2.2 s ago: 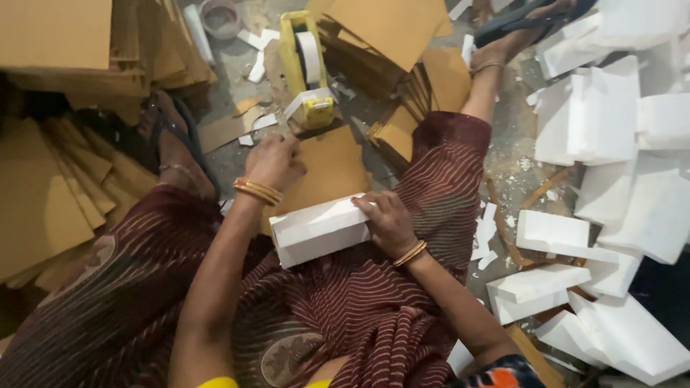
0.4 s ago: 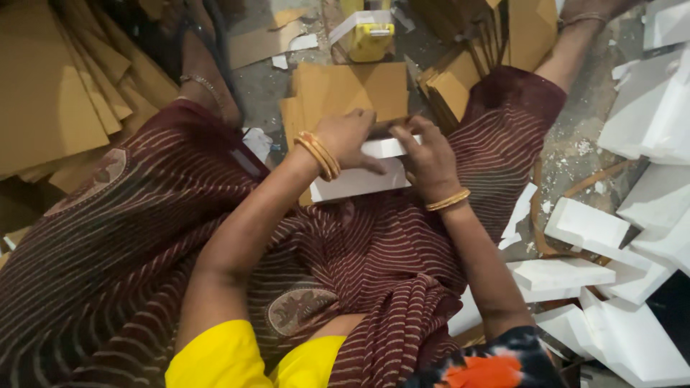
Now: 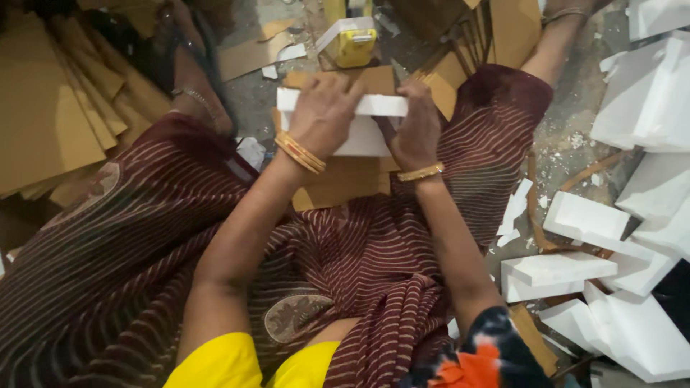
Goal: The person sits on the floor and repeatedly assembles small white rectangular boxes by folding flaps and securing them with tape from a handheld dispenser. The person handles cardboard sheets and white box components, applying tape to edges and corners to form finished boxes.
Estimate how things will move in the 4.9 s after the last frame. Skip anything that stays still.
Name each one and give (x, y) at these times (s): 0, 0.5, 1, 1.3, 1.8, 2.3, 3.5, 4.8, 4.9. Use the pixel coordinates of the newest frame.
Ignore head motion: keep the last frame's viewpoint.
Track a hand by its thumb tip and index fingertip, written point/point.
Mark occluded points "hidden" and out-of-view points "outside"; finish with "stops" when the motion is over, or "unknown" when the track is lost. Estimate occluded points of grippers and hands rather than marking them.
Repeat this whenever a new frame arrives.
white L-shaped foam piece: (350, 119) (351, 108) (350, 104) (349, 108) (343, 95) (346, 104) (341, 93) (335, 84) (331, 84)
brown cardboard sheet: outside outside outside (401, 26) (353, 136) (342, 149) (334, 117) (326, 113) (323, 115)
left hand: (349, 112)/(355, 91) (352, 108)/(346, 77) (352, 105)/(344, 75) (342, 103)/(340, 80) (343, 103)/(336, 85) (343, 109)/(339, 76) (334, 103)/(335, 85) (283, 106)/(276, 76) (279, 98)/(278, 71)
right hand: (377, 112)/(400, 86) (428, 58)/(437, 34) outside (481, 95)/(471, 85) (385, 141)/(403, 89) (392, 122)/(393, 101) (384, 113)/(401, 58) (374, 106)/(385, 75) (371, 103)/(381, 69)

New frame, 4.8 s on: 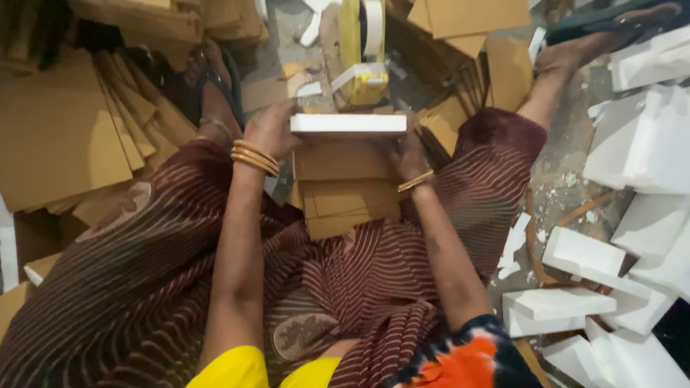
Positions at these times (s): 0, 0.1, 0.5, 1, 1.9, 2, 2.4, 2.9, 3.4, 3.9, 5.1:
white L-shaped foam piece: (349, 124) (346, 124) (344, 123) (341, 121) (342, 122) (343, 119) (341, 127) (341, 126) (354, 138) (370, 133) (401, 120)
brown cardboard sheet: (345, 154) (342, 156) (351, 155) (350, 152) (351, 154) (352, 151) (353, 158) (352, 156) (358, 171) (370, 162) (398, 149)
left hand: (301, 142)/(296, 115) (298, 135)/(298, 111) (353, 132)/(346, 108) (341, 132)/(341, 107) (345, 133)/(344, 111) (343, 133)/(343, 112) (341, 132)/(344, 111) (342, 136)/(345, 110) (360, 141)/(362, 129) (341, 136)/(350, 118) (347, 133)/(351, 107)
right hand: (384, 144)/(396, 116) (382, 141)/(392, 112) (370, 139)/(383, 113) (406, 97)/(400, 85) (385, 141)/(387, 142) (390, 137)/(395, 135) (399, 124)/(391, 112) (383, 109)/(381, 113) (395, 137)/(387, 124) (416, 155)/(409, 127) (374, 147)/(370, 142)

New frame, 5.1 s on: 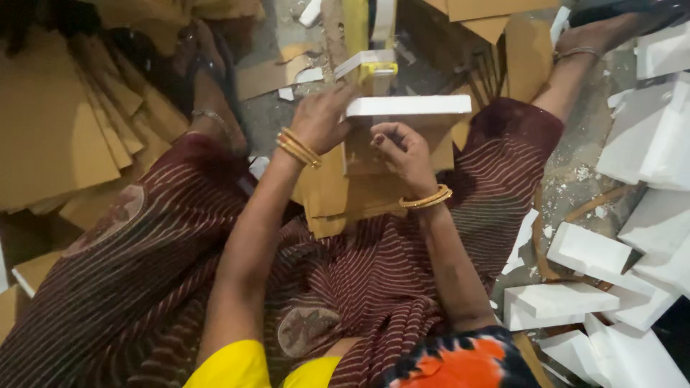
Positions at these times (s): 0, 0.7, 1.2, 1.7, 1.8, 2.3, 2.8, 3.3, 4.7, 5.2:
white L-shaped foam piece: (408, 107) (414, 112) (416, 110) (414, 109) (413, 108) (412, 134) (422, 130) (352, 123) (343, 114) (345, 113)
brown cardboard sheet: (404, 138) (411, 143) (409, 142) (397, 146) (397, 145) (404, 167) (409, 169) (375, 145) (353, 148) (352, 147)
left hand: (349, 120)/(354, 92) (357, 124)/(367, 99) (369, 124)/(364, 100) (356, 131)/(356, 90) (361, 129)/(356, 95) (376, 143)/(366, 121) (376, 142)/(374, 105) (375, 124)/(372, 97) (362, 129)/(369, 82) (364, 128)/(376, 89)
right hand: (378, 137)/(374, 131) (373, 138)/(370, 135) (381, 137)/(385, 131) (379, 86)/(386, 91) (381, 92)/(390, 94) (401, 123)/(404, 116) (419, 142)/(419, 109) (387, 174)/(390, 158) (386, 137)/(381, 132) (393, 135)/(391, 126)

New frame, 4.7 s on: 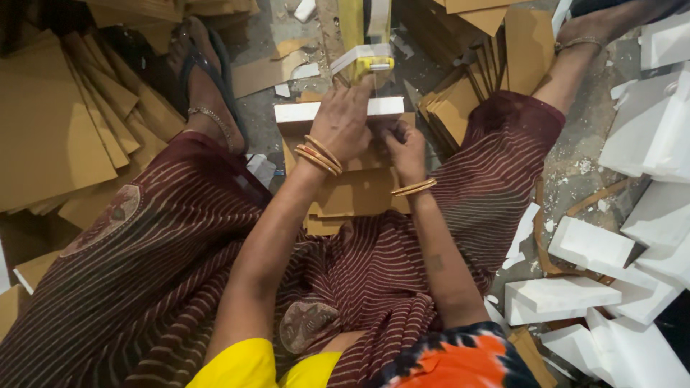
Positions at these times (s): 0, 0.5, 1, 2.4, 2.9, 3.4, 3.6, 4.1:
white L-shaped foam piece: (340, 110) (342, 108) (343, 114) (403, 116) (415, 116) (420, 108) (417, 105) (424, 108)
brown cardboard sheet: (350, 143) (349, 143) (360, 147) (393, 145) (404, 148) (416, 139) stops
left hand: (359, 125)/(366, 77) (361, 124)/(373, 84) (360, 127)/(375, 91) (341, 117)/(352, 99) (361, 130)/(358, 105) (356, 123)/(361, 94) (360, 123)/(365, 98) (375, 121)/(370, 97)
right hand: (384, 132)/(379, 128) (390, 131)/(388, 121) (405, 100)/(398, 91) (459, 135)/(448, 108) (386, 47)/(389, 52) (376, 128)/(373, 124) (377, 128)/(373, 126) (386, 127)/(383, 134)

